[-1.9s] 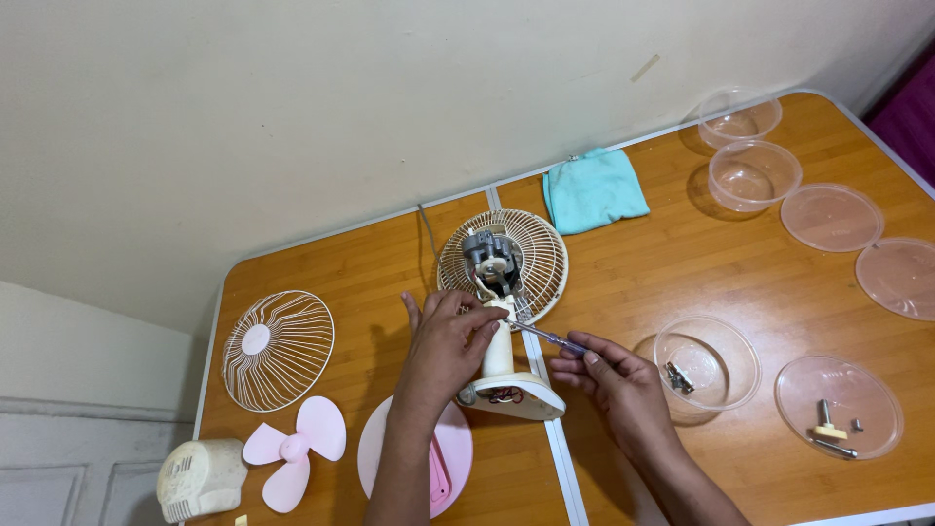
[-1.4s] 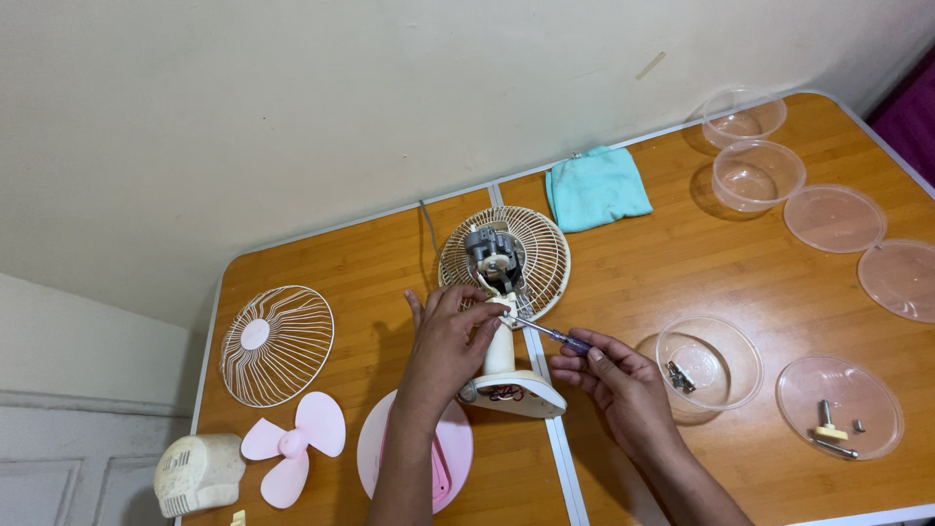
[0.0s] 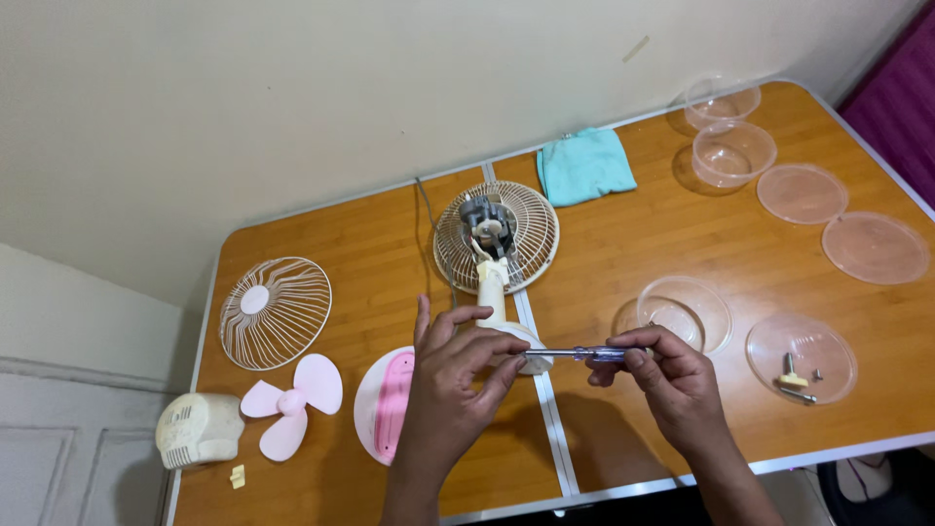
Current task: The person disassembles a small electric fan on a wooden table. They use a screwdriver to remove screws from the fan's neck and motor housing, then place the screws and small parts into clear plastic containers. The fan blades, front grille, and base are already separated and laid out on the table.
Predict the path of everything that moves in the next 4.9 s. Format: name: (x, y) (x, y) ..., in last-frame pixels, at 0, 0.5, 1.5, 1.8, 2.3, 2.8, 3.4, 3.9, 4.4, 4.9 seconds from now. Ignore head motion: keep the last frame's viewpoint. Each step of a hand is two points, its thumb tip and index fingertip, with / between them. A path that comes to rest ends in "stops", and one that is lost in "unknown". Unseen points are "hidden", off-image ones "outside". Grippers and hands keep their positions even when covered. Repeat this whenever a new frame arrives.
purple-handled screwdriver: (584, 354) (587, 412) (588, 415) (592, 423) (583, 429) (574, 436) stops
clear plastic lid holding small parts: (801, 358) (801, 358) (801, 358) (801, 358) (801, 358) (801, 358) (801, 358) (801, 358) (831, 347) (875, 336)
small metal screw: (523, 352) hidden hidden hidden (707, 505) (932, 487) outside hidden hidden hidden
left hand: (523, 361)/(521, 349) (532, 448)/(528, 438) (535, 482)/(533, 469) (565, 501)/(560, 487) (707, 523)/(699, 503) (921, 515)/outside (898, 449)/outside (896, 445)/(890, 390) (882, 437)/(876, 374) (927, 447)/(928, 368)
right hand: (632, 354)/(614, 344) (616, 430)/(611, 398) (625, 458)/(619, 436) (623, 488)/(621, 456) (721, 523)/(715, 504) (925, 501)/(927, 485) outside (891, 409)/(905, 394) (886, 413)/(913, 384) (929, 399)/outside

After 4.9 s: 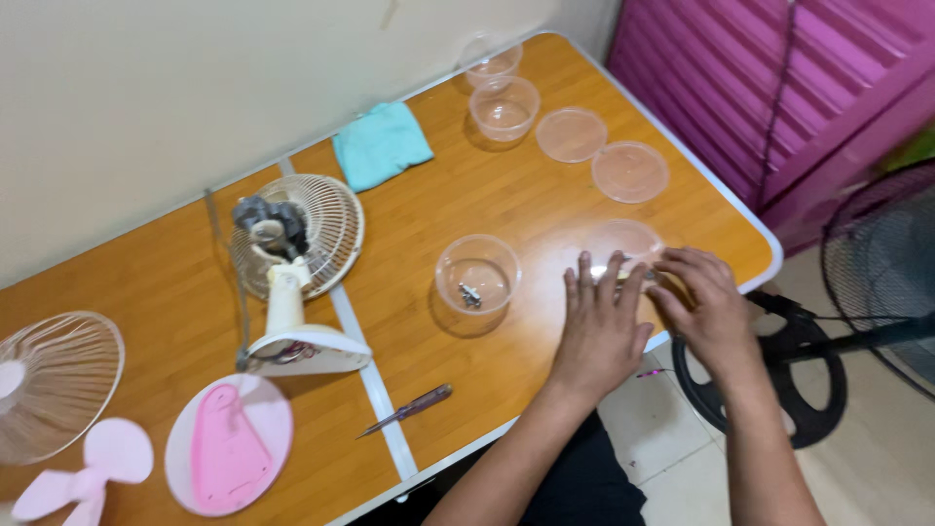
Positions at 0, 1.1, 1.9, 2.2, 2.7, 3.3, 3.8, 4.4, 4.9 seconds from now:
fan body with cream stand, motor and rear grille: (288, 269) (288, 269) (288, 269) (290, 263) (288, 266) (286, 262) (284, 252) stops
left hand: (653, 328)/(639, 265) (566, 400)/(571, 365) (243, 415)/(199, 392) (280, 393)/(226, 370) (275, 352)/(182, 355) (275, 344)/(174, 335) (243, 340)/(156, 310) (188, 349)/(123, 294) (177, 347)/(118, 286)
right hand: (652, 290)/(662, 264) (614, 307)/(608, 296) (316, 368)/(291, 328) (313, 354)/(303, 316) (301, 366)/(286, 332) (279, 243)/(267, 215) (266, 231)/(270, 221) (272, 249)/(279, 243) (280, 265)/(286, 262)

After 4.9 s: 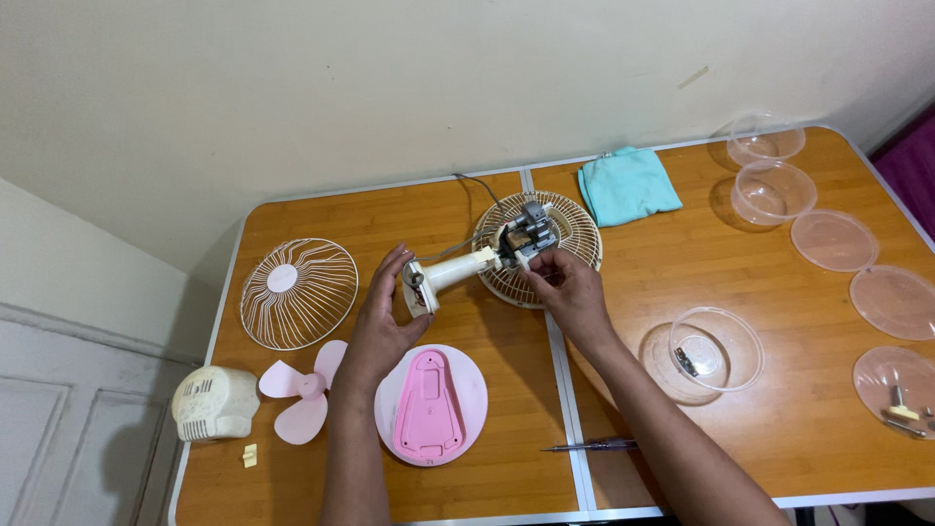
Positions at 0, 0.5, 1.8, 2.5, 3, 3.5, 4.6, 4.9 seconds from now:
fan body with cream stand, motor and rear grille: (504, 254) (497, 255) (496, 276) (495, 277) (498, 277) (507, 289) stops
left hand: (433, 320)/(412, 253) (446, 316)/(402, 255) (419, 310)/(414, 265) (451, 300)/(452, 268) (440, 290)/(459, 260) (460, 303)/(468, 275) (466, 294)/(470, 274) (469, 295)/(471, 275)
right hand: (526, 275)/(530, 273) (558, 240)/(558, 232) (534, 261)/(550, 258) (528, 266)/(548, 256) (535, 275)/(555, 275) (544, 289)/(562, 288) (552, 288)/(568, 288) (551, 290)/(571, 291)

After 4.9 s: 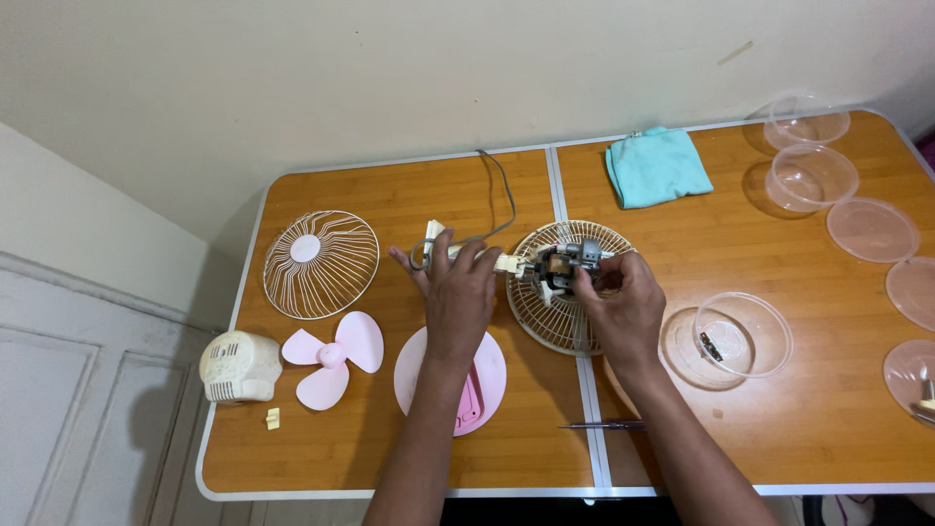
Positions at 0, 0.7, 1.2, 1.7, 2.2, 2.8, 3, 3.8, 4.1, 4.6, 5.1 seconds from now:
left hand: (494, 273)/(497, 252) (495, 277)/(497, 250) (507, 282)/(511, 254) (507, 280)/(512, 257) (507, 281)/(511, 257) (501, 271)/(509, 262) (507, 271)/(510, 254) (507, 270)/(516, 250) stops
right hand: (580, 271)/(601, 273) (578, 266)/(598, 272) (577, 268)/(597, 271) (580, 268)/(599, 269) (580, 266)/(599, 268) (580, 263)/(600, 259) (581, 265)/(598, 254) (574, 332)/(587, 282) (574, 331)/(589, 282) (576, 332)/(589, 283) (576, 335)/(588, 290)

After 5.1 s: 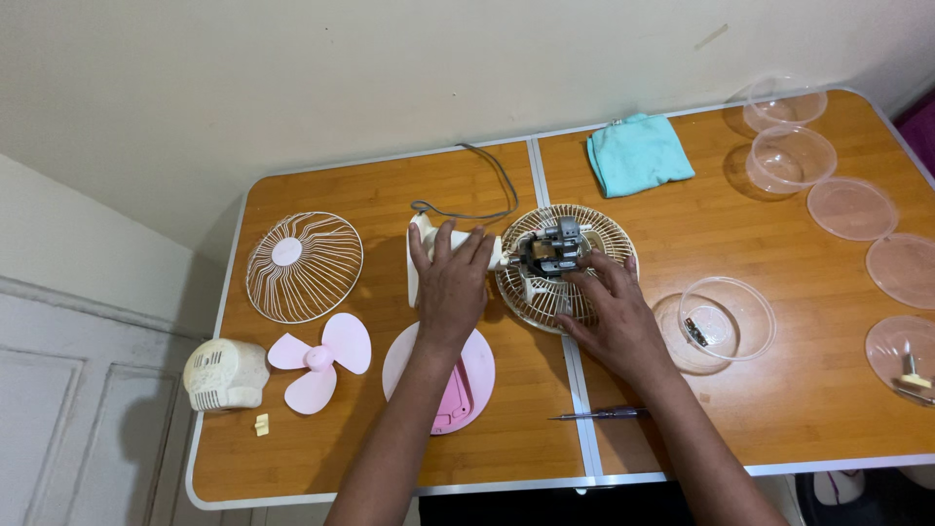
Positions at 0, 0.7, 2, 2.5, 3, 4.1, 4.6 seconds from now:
left hand: (478, 264)/(489, 234) (488, 264)/(489, 232) (472, 272)/(484, 240) (462, 277)/(493, 251) (464, 272)/(498, 255) (571, 422)/(571, 396) (569, 412)/(565, 405)
right hand: (557, 320)/(567, 276) (557, 327)/(566, 269) (564, 325)/(572, 271) (570, 316)/(570, 262) (568, 316)/(568, 264) (626, 425)/(619, 385) (626, 423)/(625, 401)

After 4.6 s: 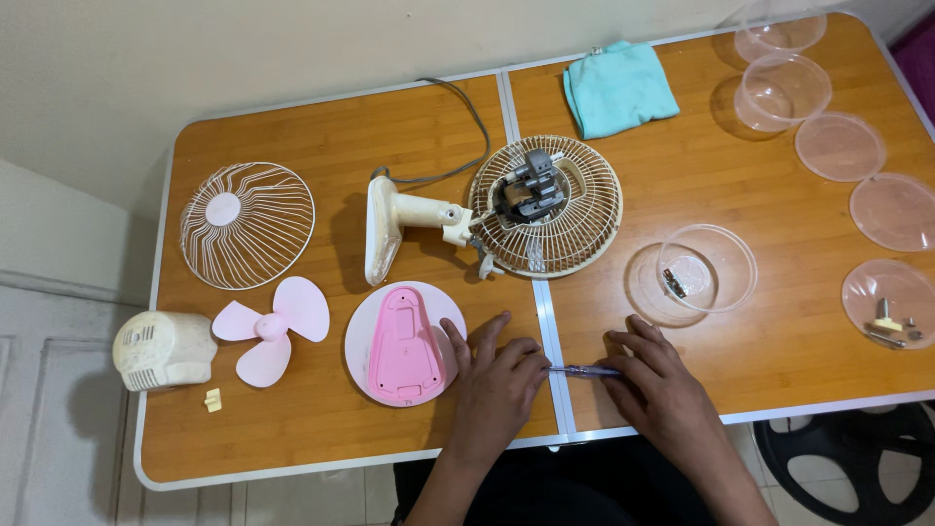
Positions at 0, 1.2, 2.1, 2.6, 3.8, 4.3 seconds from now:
purple-handled screwdriver: (581, 370) (548, 238) (536, 243) (532, 243) stops
left hand: (548, 375)/(544, 368) (460, 241)/(468, 219) (464, 252)/(468, 228) stops
right hand: (606, 384)/(605, 362) (566, 254)/(565, 231) (560, 259)/(557, 238) (555, 257)/(552, 237) (552, 262)/(548, 238) (562, 257)/(552, 235)

